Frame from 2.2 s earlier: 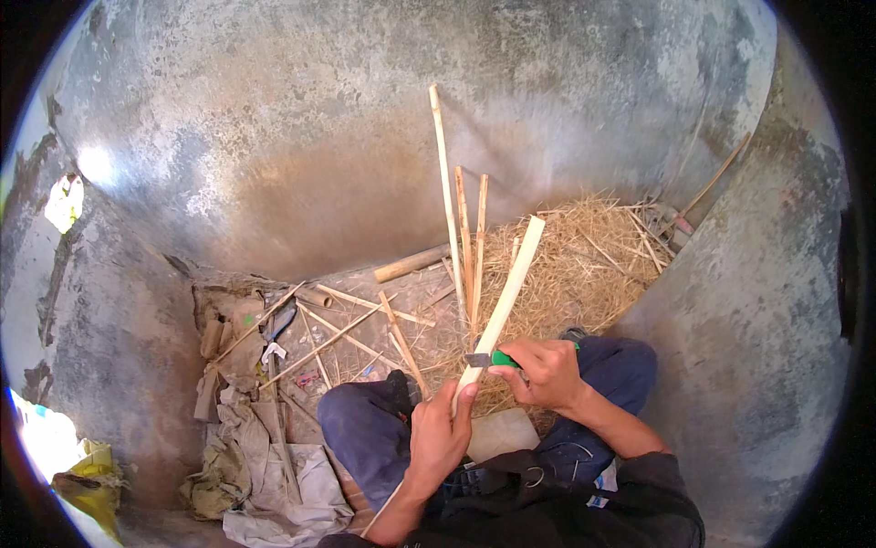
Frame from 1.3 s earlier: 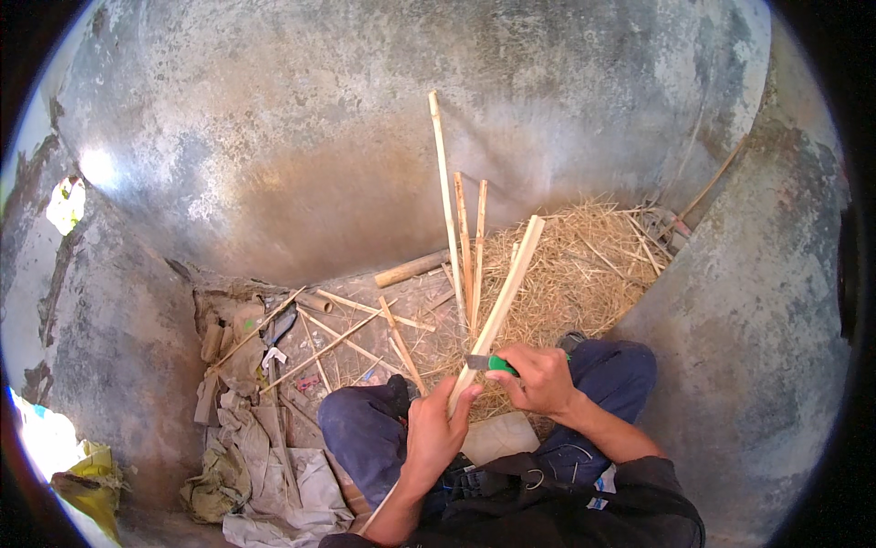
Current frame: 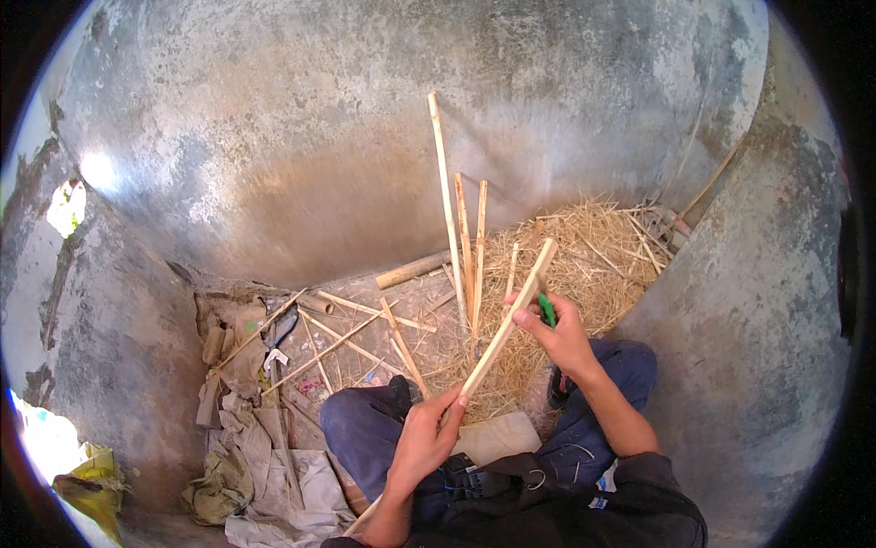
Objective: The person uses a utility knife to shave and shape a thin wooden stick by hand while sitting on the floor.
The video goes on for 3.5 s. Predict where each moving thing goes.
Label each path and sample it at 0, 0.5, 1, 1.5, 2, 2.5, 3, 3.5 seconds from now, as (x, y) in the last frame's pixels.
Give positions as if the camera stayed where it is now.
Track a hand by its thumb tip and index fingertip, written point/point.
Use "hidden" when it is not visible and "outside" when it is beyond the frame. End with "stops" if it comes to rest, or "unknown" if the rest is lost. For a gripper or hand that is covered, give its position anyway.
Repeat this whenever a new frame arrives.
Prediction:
long flat bamboo stick: (482, 369) (487, 362) (485, 335) (487, 333) (489, 332) (497, 339) (499, 336) (484, 363)
green utility knife: (546, 308) (576, 283) (493, 372) (494, 375) (511, 353) (504, 371) (505, 369) (540, 325)
left hand: (465, 402)/(468, 396) (451, 417)/(458, 431) (470, 386)/(463, 394) (476, 379)/(461, 382) (479, 383)/(463, 383) (490, 392)/(469, 381) (486, 388)/(470, 386) (466, 406)/(464, 414)
right hand: (517, 313)/(514, 304) (554, 269)/(543, 264) (484, 382)/(491, 364) (483, 387)/(493, 370) (499, 361)/(510, 347) (493, 383)/(500, 367) (498, 369)/(508, 355) (525, 332)/(535, 321)

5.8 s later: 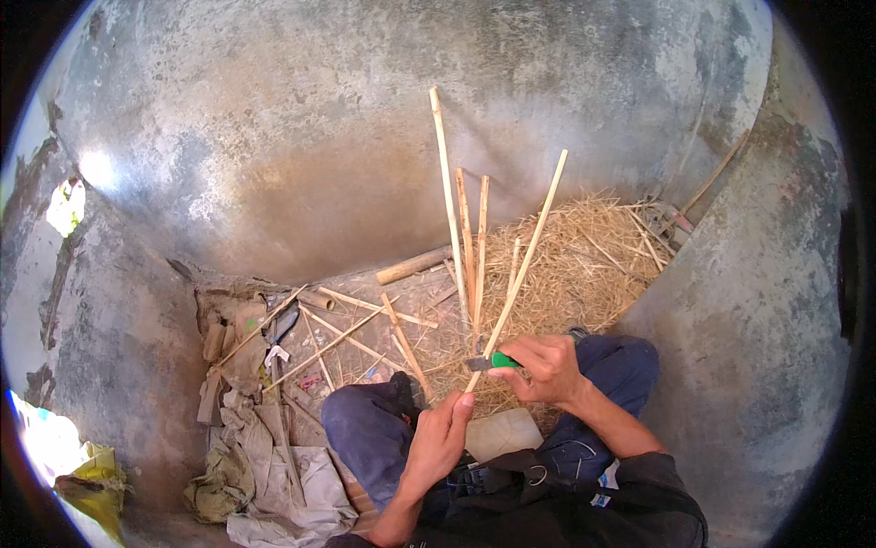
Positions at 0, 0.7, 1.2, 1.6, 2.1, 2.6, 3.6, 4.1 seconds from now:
long flat bamboo stick: (494, 337) (478, 365) (498, 354) (504, 355) (505, 351) (501, 345) (503, 340) (491, 387)
green utility knife: (501, 360) (558, 292) (554, 312) (563, 311) (565, 308) (557, 302) (517, 355) (603, 234)
left hand: (468, 396)/(464, 412) (444, 414)/(451, 445) (472, 389)/(492, 391) (479, 378)/(504, 389) (484, 377)/(503, 375) (488, 370)/(504, 382) (482, 384)/(485, 396) (466, 428)/(465, 447)
right hand: (490, 373)/(502, 356) (542, 286)/(541, 284) (526, 313)/(520, 316) (535, 307)/(531, 313) (538, 305)/(533, 309) (548, 308)/(536, 303) (506, 362)/(519, 343) (592, 236)/(595, 236)

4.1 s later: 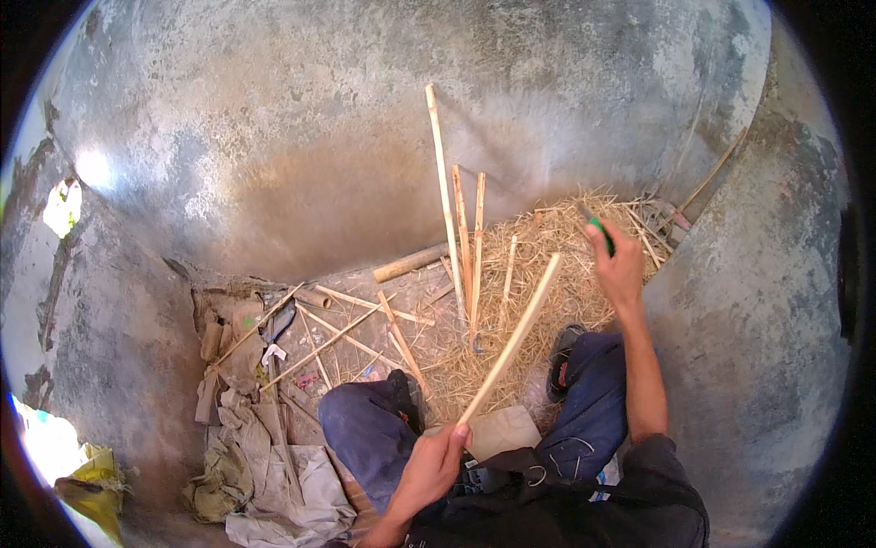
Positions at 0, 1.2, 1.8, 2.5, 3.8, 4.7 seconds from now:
long flat bamboo stick: (487, 385) (486, 375) (496, 344) (486, 382) (489, 380) (488, 347)
green utility knife: (600, 230) (561, 284) (505, 369) (593, 238) (582, 276) (496, 367)
left hand: (463, 427)/(462, 445) (468, 416)/(464, 427) (472, 390)/(475, 384) (461, 429)/(462, 429) (469, 425)/(467, 418) (471, 394)/(470, 386)
right hand: (588, 233)/(592, 233) (549, 291)/(560, 283) (493, 379)/(503, 361) (574, 256)/(579, 256) (566, 285)/(574, 282) (492, 372)/(503, 358)

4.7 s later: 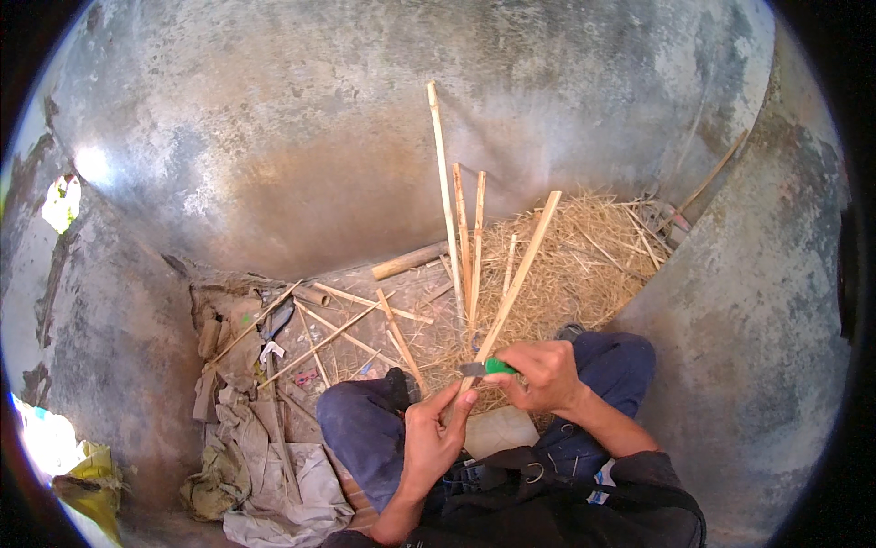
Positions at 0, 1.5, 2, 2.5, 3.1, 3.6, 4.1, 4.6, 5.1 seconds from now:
long flat bamboo stick: (487, 345) (487, 409) (375, 363) (389, 275) (375, 281) (360, 287) (373, 290) (381, 293) (395, 294)
green utility knife: (495, 366) (611, 230) (521, 347) (571, 287) (543, 299) (522, 307) (519, 308) (529, 300) (539, 296)
left hand: (471, 393)/(469, 385) (466, 436)/(460, 428) (442, 362)/(437, 343) (405, 266)/(372, 231) (382, 281)/(370, 255) (369, 287)/(370, 282) (367, 286)/(370, 284) (363, 285)/(374, 277) (313, 288)/(328, 275)
right hand: (492, 371)/(503, 357) (602, 244)/(601, 247) (518, 353)/(513, 329) (543, 298)/(548, 293) (525, 308)/(529, 291) (507, 310)/(506, 296) (502, 313)/(501, 292) (510, 302)/(510, 282) (518, 301)/(523, 281)

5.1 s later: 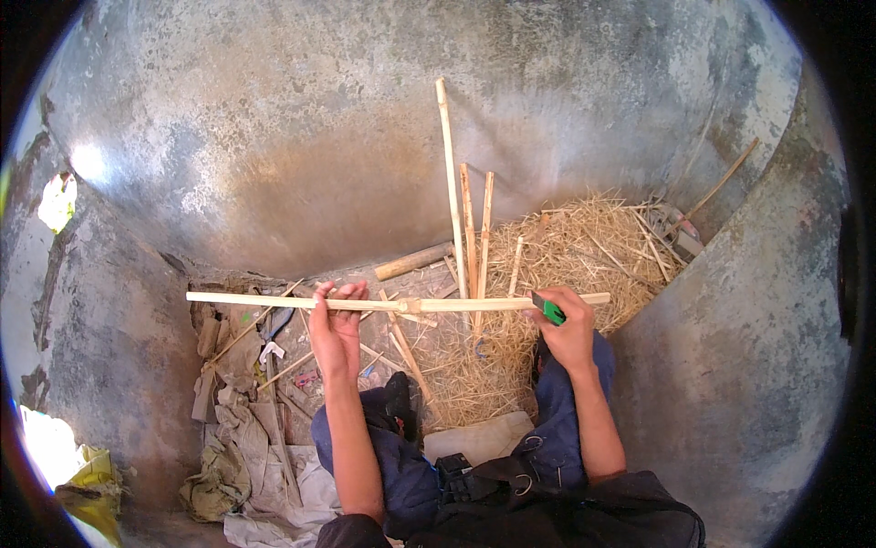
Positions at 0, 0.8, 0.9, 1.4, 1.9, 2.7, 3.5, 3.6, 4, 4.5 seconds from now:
long flat bamboo stick: (402, 306) (434, 328) (442, 335) (447, 378) (477, 353) (490, 350) (492, 351) (492, 351) (492, 352) (483, 381)
green utility knife: (552, 310) (577, 304) (586, 306) (581, 327) (538, 367) (503, 384) (505, 388) (504, 387) (508, 381) (590, 287)
left hand: (315, 297)/(331, 284) (212, 360)/(219, 358) (207, 381)/(210, 379) (436, 395)/(414, 368) (466, 401)/(451, 388) (476, 405)/(464, 394) (477, 403)/(462, 410) (476, 404)/(461, 411) (471, 405)/(458, 412) (466, 433)/(454, 442)
right hand: (530, 313)/(536, 293) (558, 300)/(562, 287) (565, 300)/(566, 288) (555, 321)/(554, 307) (514, 380)/(524, 354) (488, 397)/(496, 371) (493, 399)/(499, 376) (493, 400)/(500, 375) (497, 392)/(505, 368) (579, 295)/(584, 281)

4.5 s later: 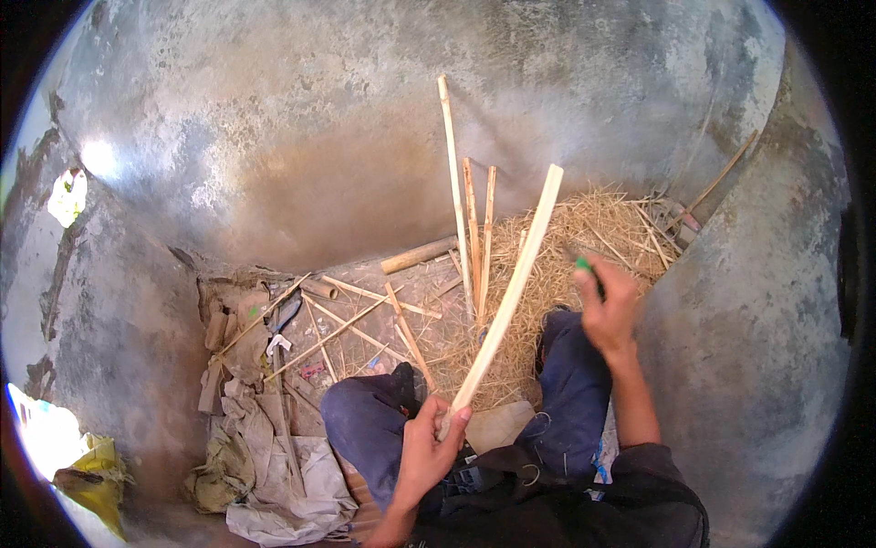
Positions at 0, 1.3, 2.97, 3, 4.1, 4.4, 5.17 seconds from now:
long flat bamboo stick: (483, 360) (493, 360) (478, 332) (484, 330) (489, 341) (482, 325) (487, 339)
green utility knife: (584, 266) (560, 296) (509, 346) (507, 347) (558, 292) (517, 353) (531, 318)
left hand: (466, 411)/(455, 420) (468, 414)/(461, 426) (455, 396)/(459, 400) (458, 396)/(460, 398) (460, 408)/(456, 395) (467, 394)/(457, 380) (467, 400)/(457, 384)
right hand: (574, 273)/(579, 261) (547, 301)/(554, 298) (499, 353)/(510, 340) (497, 356)/(507, 343) (548, 292)/(556, 289) (501, 360)/(512, 347) (521, 323)/(530, 312)

